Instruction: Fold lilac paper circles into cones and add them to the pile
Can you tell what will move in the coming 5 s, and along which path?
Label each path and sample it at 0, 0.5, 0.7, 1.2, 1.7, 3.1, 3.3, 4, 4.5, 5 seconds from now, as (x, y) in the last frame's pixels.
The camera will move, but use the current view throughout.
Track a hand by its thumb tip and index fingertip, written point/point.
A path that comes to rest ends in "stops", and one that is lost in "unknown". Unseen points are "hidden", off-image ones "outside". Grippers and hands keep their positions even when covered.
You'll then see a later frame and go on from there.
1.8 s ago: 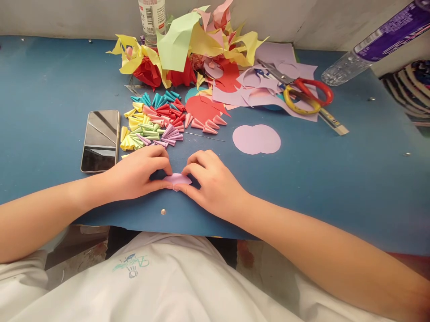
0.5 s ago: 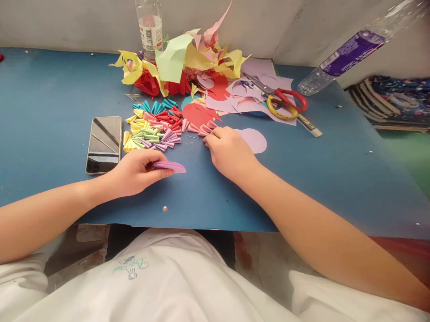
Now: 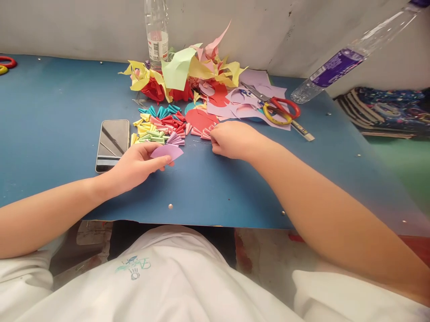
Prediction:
folded lilac paper piece: (167, 152) (165, 151) (166, 153) (170, 160) (171, 150) (174, 164) (171, 156) (175, 159) (172, 157) (169, 155)
thin metal rolling needle: (192, 148) (180, 157) (190, 151) (195, 152) (187, 158) (190, 165) (193, 160) (189, 175) (199, 151) (179, 168)
left hand: (177, 159)/(173, 161) (177, 160)/(171, 161) (179, 165)/(173, 161) (182, 168)/(175, 167) (177, 150)/(174, 157) (183, 169)/(174, 172) (183, 162)/(173, 165) (187, 166)/(178, 170) (179, 165)/(170, 166) (183, 167)/(173, 161)
right hand: (218, 146)/(218, 148) (185, 162)/(191, 159) (185, 156)/(190, 154) (180, 163)/(187, 158) (182, 151)/(190, 148) (186, 152)/(192, 155) (185, 152)/(193, 152) (180, 165)/(184, 167) (192, 142)/(200, 141) (175, 166)/(180, 153)

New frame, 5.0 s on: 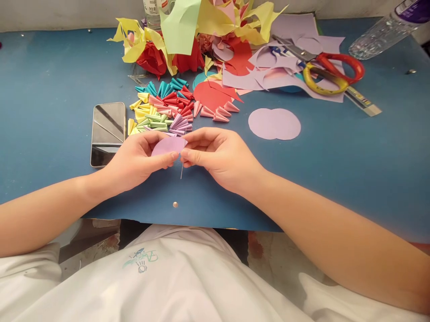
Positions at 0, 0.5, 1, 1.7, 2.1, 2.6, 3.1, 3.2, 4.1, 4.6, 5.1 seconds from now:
folded lilac paper piece: (169, 146) (166, 154) (167, 148) (166, 150) (166, 151) (165, 154) (164, 157) stops
thin metal rolling needle: (183, 161) (187, 143) (189, 141) (191, 139) (187, 144) (190, 147) (194, 149) (195, 149) (193, 156) (195, 151) (191, 155)
left hand: (187, 161)/(175, 153) (185, 165)/(172, 166) (189, 159)/(177, 164) (187, 164)/(176, 166) (186, 165)/(176, 170) (189, 167)/(177, 168) (183, 170)/(174, 172) (184, 172)/(173, 175) (185, 172)/(178, 170) (190, 174)/(178, 169) (191, 175)/(181, 170)
right hand: (175, 162)/(183, 142) (175, 164)/(180, 149) (173, 159)/(183, 151) (176, 154)/(190, 144) (173, 160)/(180, 152) (176, 160)/(181, 163) (183, 167)/(181, 174) (182, 168)/(182, 174) (179, 173)/(190, 173) (179, 168)/(182, 168) (179, 168)/(188, 172)

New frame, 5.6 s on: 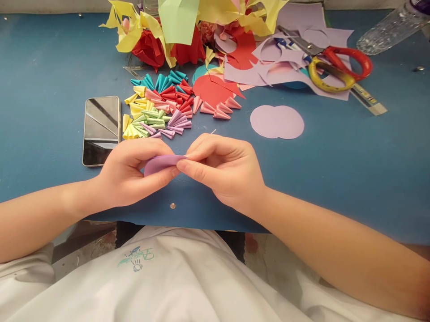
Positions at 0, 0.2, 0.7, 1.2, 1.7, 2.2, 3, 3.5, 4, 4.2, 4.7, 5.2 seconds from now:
thin metal rolling needle: (196, 147) (195, 148) (204, 142) (206, 151) (211, 150) (214, 163) (196, 161) (201, 156) (197, 157) (199, 153) (201, 143) (195, 138)
left hand: (181, 171)/(175, 175) (183, 172)/(176, 176) (180, 173)/(172, 174) (179, 170)/(172, 172) (180, 175)/(178, 177) (177, 176)/(182, 174) (177, 172)/(180, 176) (176, 173)/(183, 174) (176, 170)/(188, 170) (181, 172)/(181, 178) (177, 170)/(180, 176) (179, 169)/(174, 180)
right hand: (175, 168)/(191, 172) (176, 167)/(189, 170) (177, 162)/(186, 167) (177, 168)/(177, 169) (178, 172)/(184, 176) (173, 177)/(192, 183) (184, 172)/(190, 181) (182, 170)/(180, 173) (181, 166)/(182, 172) (178, 165)/(188, 172) (178, 166)/(176, 169) (173, 164)/(185, 168)

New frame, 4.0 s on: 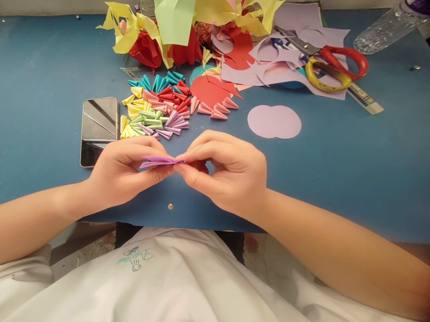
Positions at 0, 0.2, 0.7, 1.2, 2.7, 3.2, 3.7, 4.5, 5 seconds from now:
folded lilac paper piece: (160, 161) (164, 161) (161, 157) (164, 159) hidden (164, 149) (168, 158) (171, 156) (168, 159)
thin metal rolling needle: (193, 157) (194, 154) (196, 144) (191, 138) (236, 111) (206, 133) (185, 147) (185, 153) (183, 155)
left hand: (173, 171)/(183, 170) (177, 173)/(177, 178) (173, 170)/(176, 176) (176, 170)/(170, 180) unknown
right hand: (177, 166)/(177, 172) (174, 165)/(183, 173) (173, 166)/(172, 170) (169, 165)/(181, 169) (227, 114)/(216, 128) (180, 158)/(174, 156) (167, 177)/(172, 170) (181, 163)/(178, 163) (177, 164)/(174, 171)

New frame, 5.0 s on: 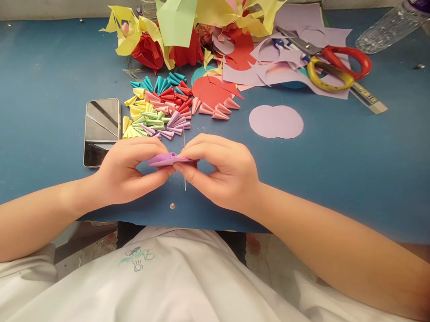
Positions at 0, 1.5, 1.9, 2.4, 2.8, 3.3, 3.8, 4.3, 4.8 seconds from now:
folded lilac paper piece: (169, 159) (160, 154) (161, 155) (158, 153) (157, 156) (158, 156) (158, 155) (159, 152) (159, 156)
thin metal rolling needle: (185, 156) (188, 143) (189, 143) (192, 138) (197, 141) (199, 137) (199, 137) (199, 136) (202, 138)
left hand: (173, 168)/(170, 175) (179, 169)/(166, 170) (182, 172)/(169, 173) (183, 168)/(167, 172) (181, 171)/(166, 173) (183, 171)/(170, 170) (186, 174)/(174, 170) (183, 166)/(174, 166) (180, 171)/(172, 171)
right hand: (178, 164)/(176, 171) (176, 160)/(187, 146) (176, 157)/(187, 147) (168, 173)/(175, 156) (171, 174)/(181, 164) (169, 170)/(180, 162) (170, 162)/(179, 165) (176, 162)/(177, 163) (177, 161)/(182, 172)

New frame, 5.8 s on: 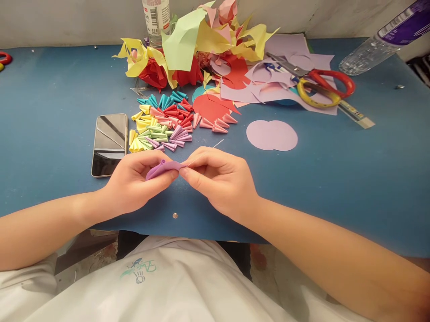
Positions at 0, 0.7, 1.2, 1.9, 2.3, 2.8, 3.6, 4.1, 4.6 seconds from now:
folded lilac paper piece: (164, 168) (164, 172) (164, 171) (164, 168) (167, 167) (168, 168) (174, 169) stops
thin metal rolling needle: (208, 152) (205, 150) (204, 150) (204, 148) (208, 149) (206, 149) (204, 151) (199, 145) (197, 147)
left hand: (180, 172)/(174, 179) (181, 176)/(175, 182) (181, 176)/(177, 181) (178, 175)/(162, 187) (182, 179)/(182, 165) (181, 177)/(179, 157) (182, 179)/(180, 156) (179, 177)/(173, 158) (176, 176)/(172, 178)

